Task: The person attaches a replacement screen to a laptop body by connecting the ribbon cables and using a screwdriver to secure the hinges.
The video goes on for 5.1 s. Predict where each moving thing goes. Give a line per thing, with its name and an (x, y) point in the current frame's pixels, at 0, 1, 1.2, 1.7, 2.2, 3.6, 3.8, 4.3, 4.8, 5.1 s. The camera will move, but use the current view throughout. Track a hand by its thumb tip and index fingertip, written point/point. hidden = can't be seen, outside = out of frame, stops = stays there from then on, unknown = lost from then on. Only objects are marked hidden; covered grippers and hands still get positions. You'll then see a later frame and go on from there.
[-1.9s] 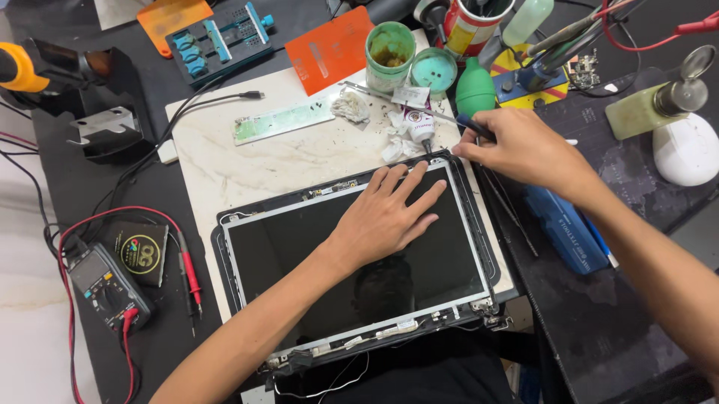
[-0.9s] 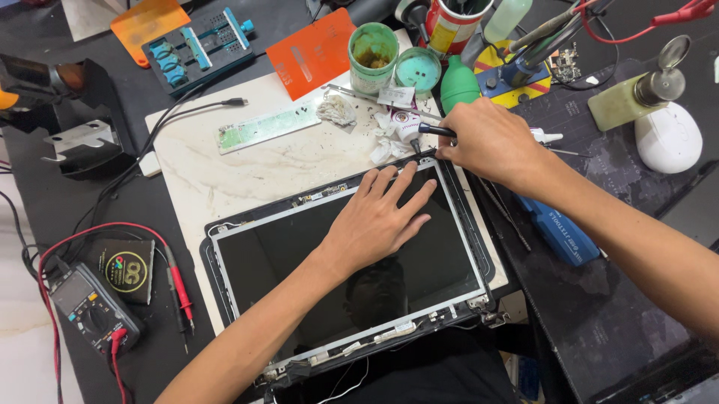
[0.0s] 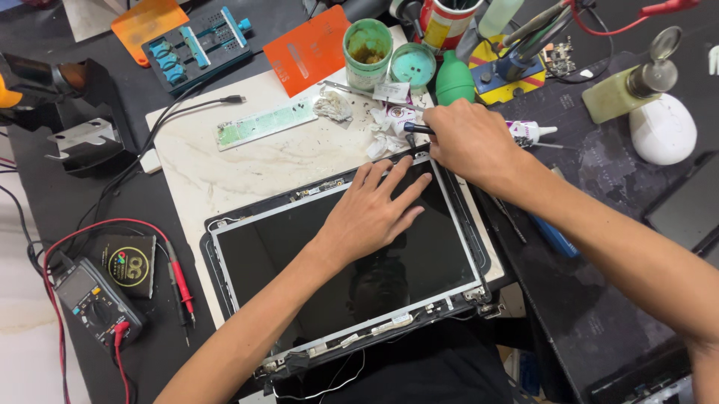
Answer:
black and blue precision screwdriver: (422, 129) (547, 135) (571, 172) (515, 234) (514, 228) (578, 245) (618, 255) (660, 292) (621, 320) (621, 320)
laptop screen and lid assembly: (346, 265) (346, 265) (346, 265) (346, 265) (354, 269) (360, 238) stops
left hand: (420, 211)/(425, 175) (419, 211)/(425, 177) (422, 208)/(427, 176) (339, 262)/(330, 226) (247, 284)/(233, 253) (321, 133)/(323, 113) (319, 136)/(328, 117) (342, 133)/(341, 129) (475, 242)/(478, 253) (474, 250)/(478, 264)
right hand: (436, 142)/(440, 132) (552, 134)/(564, 112) (577, 170)/(593, 145) (505, 251)/(500, 228) (485, 245)/(483, 214) (557, 241)/(538, 216) (584, 249)/(569, 229) (648, 290)/(670, 273) (634, 321)/(673, 318) (630, 320)/(675, 322)

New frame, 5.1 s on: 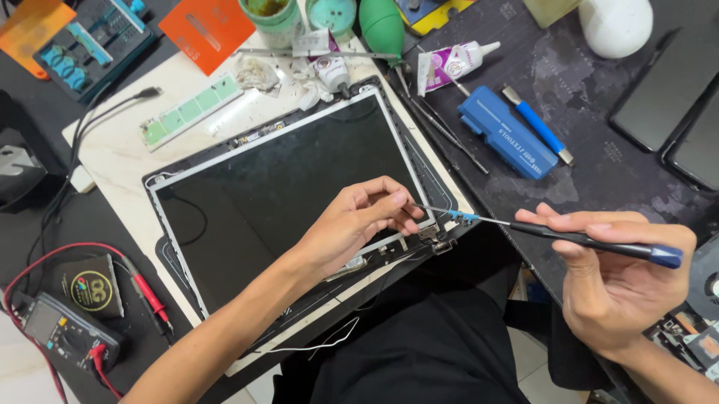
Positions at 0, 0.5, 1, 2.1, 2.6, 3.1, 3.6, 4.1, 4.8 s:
black and blue precision screwdriver: (553, 233) (558, 239) (557, 232) (545, 219) (544, 210) (528, 205) (492, 238) (464, 248) (452, 246)
left hand: (398, 194)/(409, 206) (402, 202)/(412, 213) (408, 281)/(400, 231) (398, 260)/(406, 234) (391, 264)/(414, 231) (385, 266)/(402, 228) (381, 261)/(396, 229) (384, 267)/(398, 231) (385, 267)/(407, 225)
right hand: (563, 231)/(605, 223) (565, 235)/(596, 221) (558, 228)/(558, 216) (538, 213)/(547, 200) (545, 204)/(556, 192) (533, 203)/(544, 188) (484, 239)/(476, 219) (448, 251)/(468, 227) (454, 259)/(501, 238)

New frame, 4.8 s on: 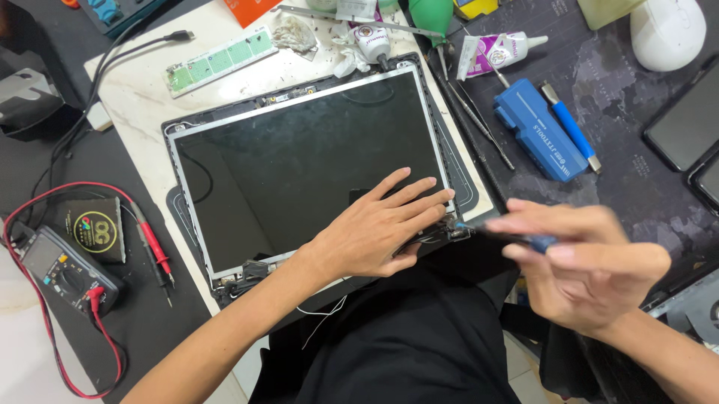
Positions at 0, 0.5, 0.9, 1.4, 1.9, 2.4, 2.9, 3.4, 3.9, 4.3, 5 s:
black and blue precision screwdriver: (511, 237) (512, 238) (528, 213) (457, 41) (461, 42) (352, 153) (274, 183) (285, 206) (304, 271) (319, 273) (310, 259)
metal hinge with long thin bracket: (362, 21) (362, 21) (362, 21) (356, 13) (379, 10) (208, 150) (108, 184) (159, 193) (169, 202) (166, 207) (161, 215)
left hand: (411, 251)/(443, 211) (411, 250)/(444, 210) (416, 248)/(451, 206) (418, 253)/(449, 209) (406, 272)/(404, 224) (233, 234)/(210, 179) (150, 274)/(134, 251) (192, 257)/(180, 242) (191, 258)/(179, 240) (192, 258)/(180, 241) (192, 263)/(166, 232)
right hand: (508, 251)/(575, 235) (518, 247)/(559, 236) (533, 208)/(600, 179) (447, 54)/(453, 29) (453, 52)/(451, 31) (314, 194)/(313, 179) (257, 221)/(251, 207) (271, 239)/(261, 215) (293, 305)/(238, 301) (313, 299)/(249, 299) (307, 289)/(240, 286)

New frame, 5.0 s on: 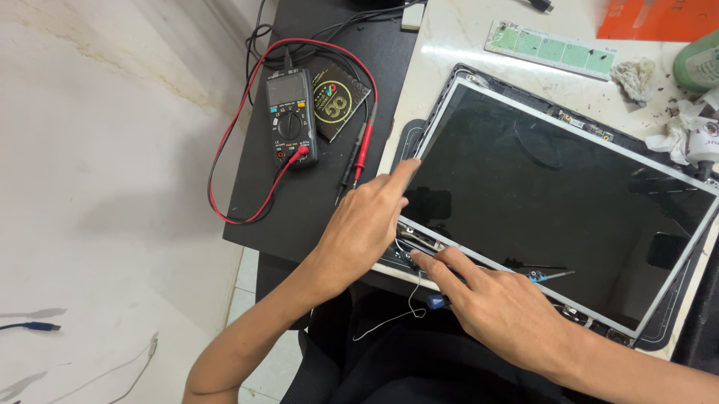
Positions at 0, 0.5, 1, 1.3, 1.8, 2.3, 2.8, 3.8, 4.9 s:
black and blue precision screwdriver: (500, 286) (502, 284) (501, 284) (499, 285) (541, 252) (563, 127) (566, 124) (561, 114) (566, 106)
metal hinge with long thin bracket: (420, 146) (398, 140) (422, 139) (431, 144) (433, 147) (432, 146) (432, 148) (427, 148) (423, 146)
left hand: (404, 201)/(412, 161) (402, 205)/(413, 156) (401, 212)/(411, 167) (400, 214)/(419, 151) (401, 216)/(421, 158) (397, 217)/(419, 160) (396, 219)/(418, 159) (391, 218)/(415, 157) (378, 214)/(419, 154)
right hand: (463, 302)/(414, 250) (455, 297)/(417, 243) (459, 295)/(416, 245) (455, 296)/(416, 246) (445, 253)/(452, 195) (467, 144)/(487, 81) (464, 147)/(479, 83) (465, 150)/(469, 82) (471, 144)/(471, 75)

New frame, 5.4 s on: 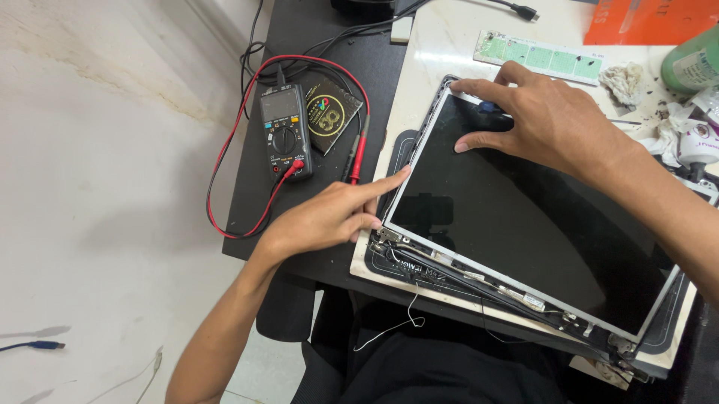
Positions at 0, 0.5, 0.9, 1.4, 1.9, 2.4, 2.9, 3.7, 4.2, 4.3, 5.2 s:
black and blue precision screwdriver: (553, 116) (555, 117) (553, 118) (550, 116) (562, 115) outside outside outside outside (688, 98) outside
laptop screen and lid assembly: (544, 217) (544, 217) (544, 217) (544, 217) (544, 217) (535, 228) (551, 223) stops
metal hinge with long thin bracket: (411, 157) (413, 156) (413, 156) (411, 157) (415, 162) (427, 152) (412, 189) stops
left hand: (374, 225)/(409, 164) (385, 226)/(408, 167) (386, 217)/(407, 166) (389, 225)/(405, 167) (410, 201)/(410, 177) (503, 175)/(504, 155) (570, 78)/(570, 72) (573, 125)/(567, 112) (490, 135)/(494, 122) (483, 130)/(488, 116) (469, 113)/(466, 82)
right hand: (462, 153)/(459, 85) (462, 153)/(461, 85) (461, 153)/(460, 87) (462, 153)/(460, 84) (494, 140)/(496, 85) outside outside outside outside (694, 93)/outside (549, 18)/outside

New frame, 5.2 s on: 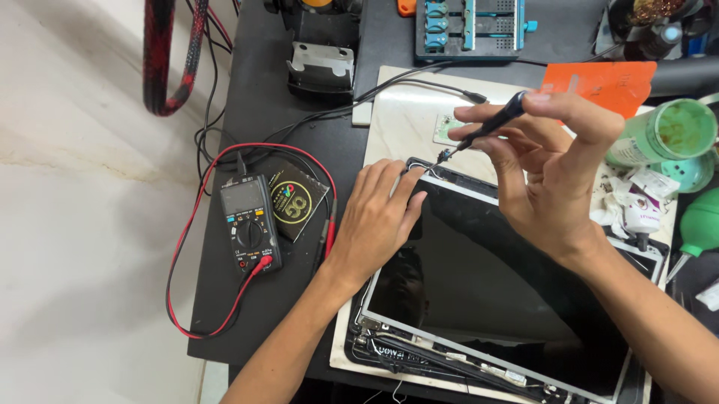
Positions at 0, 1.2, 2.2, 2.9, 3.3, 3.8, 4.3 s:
black and blue precision screwdriver: (479, 132) (469, 139) (469, 138) (458, 138) (622, 97) (643, 103) (546, 141)
left hand: (423, 197)/(417, 169) (418, 195)/(418, 165) (419, 196)/(419, 167) (417, 197)/(419, 167) (418, 199)/(420, 171) (421, 200)/(426, 179) (425, 197)/(420, 189)
right hand: (485, 140)/(534, 107) (474, 139)/(533, 104) (472, 137)/(527, 105) (476, 145)/(518, 107) (636, 95)/(689, 60) (671, 106)/outside (590, 140)/(603, 117)

